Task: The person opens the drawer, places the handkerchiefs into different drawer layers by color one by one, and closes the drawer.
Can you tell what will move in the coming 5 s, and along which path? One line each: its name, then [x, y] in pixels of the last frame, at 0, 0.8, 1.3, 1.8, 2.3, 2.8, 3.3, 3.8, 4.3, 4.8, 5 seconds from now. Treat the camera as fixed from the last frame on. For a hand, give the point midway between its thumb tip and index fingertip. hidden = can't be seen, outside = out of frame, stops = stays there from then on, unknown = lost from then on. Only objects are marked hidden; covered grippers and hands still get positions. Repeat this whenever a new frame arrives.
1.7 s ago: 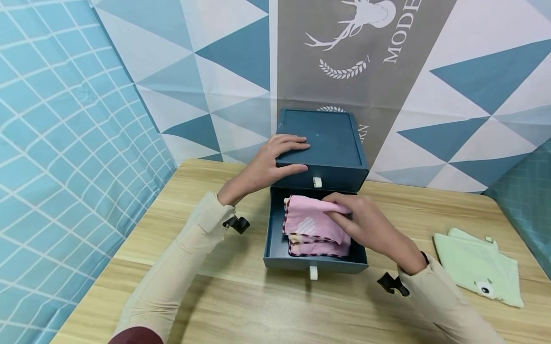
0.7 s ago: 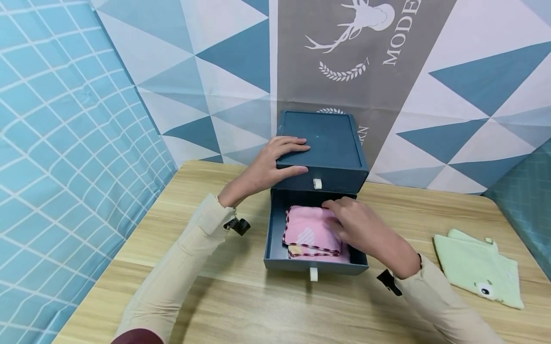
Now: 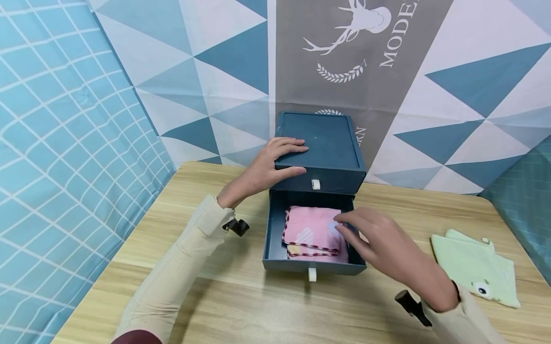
blue drawer with white pull tab: [314, 262] [314, 262] [314, 263] [314, 260] [314, 241] [313, 227] [312, 214] [313, 202] stops
right hand: [332, 230] [314, 306] [294, 287] [292, 275] [293, 256] [293, 241] [294, 227] [295, 216] [294, 212] [302, 231] [296, 230]

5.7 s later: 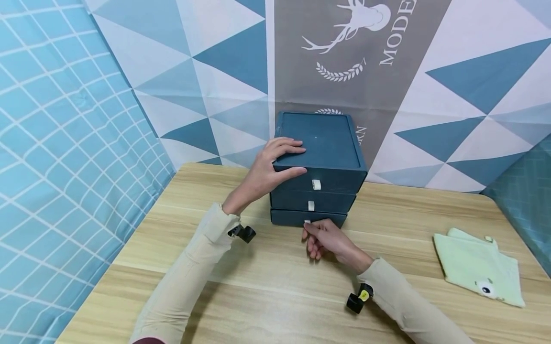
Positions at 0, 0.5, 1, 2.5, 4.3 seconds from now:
blue drawer with white pull tab: [308, 219] [308, 226] [308, 236] [312, 272] [310, 276]
right hand: [299, 235] [299, 247] [299, 260] [300, 305] [437, 260]

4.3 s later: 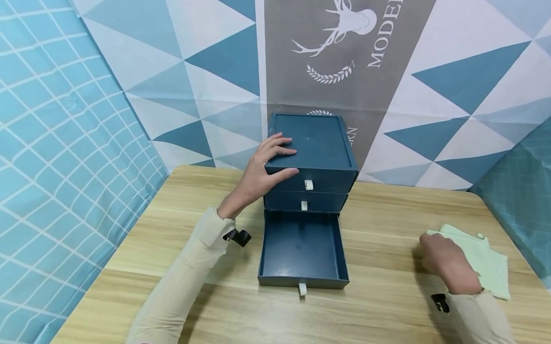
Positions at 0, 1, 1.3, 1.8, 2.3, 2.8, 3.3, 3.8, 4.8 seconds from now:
light green handkerchief with cartoon eye: [476, 258] [476, 259] [451, 264] [411, 235] [395, 233] [350, 234] [310, 239] [302, 240] [297, 248]
right hand: [426, 256] [434, 253] [434, 240] [431, 224] [418, 228] [377, 230] [335, 232] [318, 230] [321, 239]

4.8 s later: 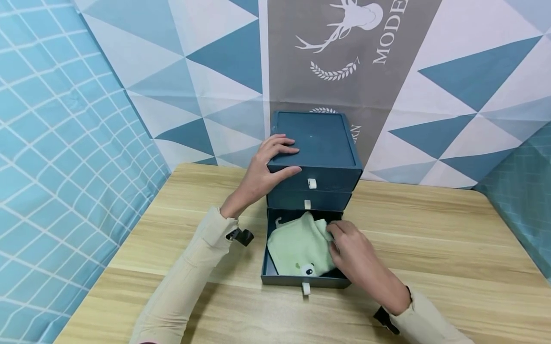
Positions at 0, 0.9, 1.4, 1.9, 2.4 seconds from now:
blue drawer with white pull tab: [306, 278] [306, 278] [307, 280] [309, 270] [307, 247]
right hand: [324, 238] [298, 325] [291, 311] [293, 296] [292, 268]

